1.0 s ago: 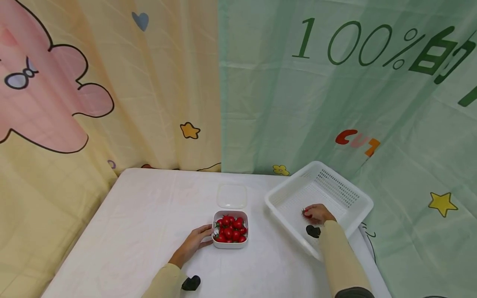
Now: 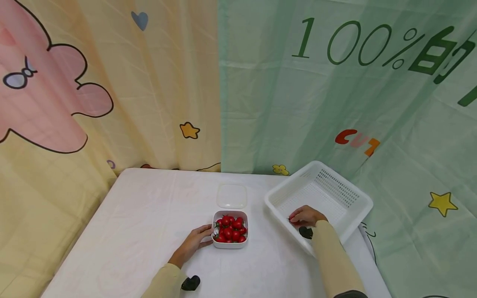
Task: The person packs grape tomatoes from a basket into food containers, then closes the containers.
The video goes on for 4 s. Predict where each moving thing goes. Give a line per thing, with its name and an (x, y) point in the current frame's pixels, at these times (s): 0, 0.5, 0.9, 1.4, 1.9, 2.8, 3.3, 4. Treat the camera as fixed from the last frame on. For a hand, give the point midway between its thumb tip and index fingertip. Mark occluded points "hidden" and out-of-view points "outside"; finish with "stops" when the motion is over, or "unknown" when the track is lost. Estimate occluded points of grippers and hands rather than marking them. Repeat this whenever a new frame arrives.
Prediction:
red grape tomato: (293, 219) (288, 216) (284, 213) (282, 209) (277, 204) (245, 210) (237, 213) (234, 217)
right hand: (290, 222) (285, 220) (282, 216) (281, 210) (276, 204) (243, 211) (234, 214) (236, 212)

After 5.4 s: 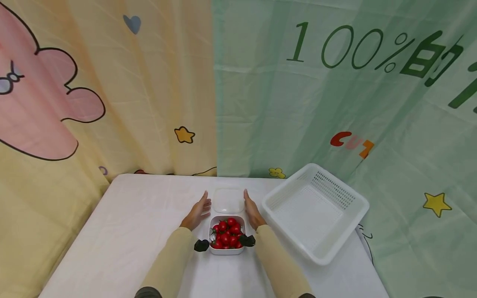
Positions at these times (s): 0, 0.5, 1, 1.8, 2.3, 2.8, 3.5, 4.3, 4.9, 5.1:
translucent square plastic lid: (228, 200) (228, 200) (228, 201) (228, 199) (227, 200) (228, 204) (228, 211) (227, 224) (227, 231) (227, 232)
left hand: (207, 197) (208, 196) (207, 199) (210, 196) (212, 198) (213, 203) (211, 212) (210, 230) (210, 239) (210, 242)
right hand: (243, 193) (244, 194) (243, 196) (241, 194) (240, 194) (241, 197) (239, 212) (235, 232) (235, 241) (235, 243)

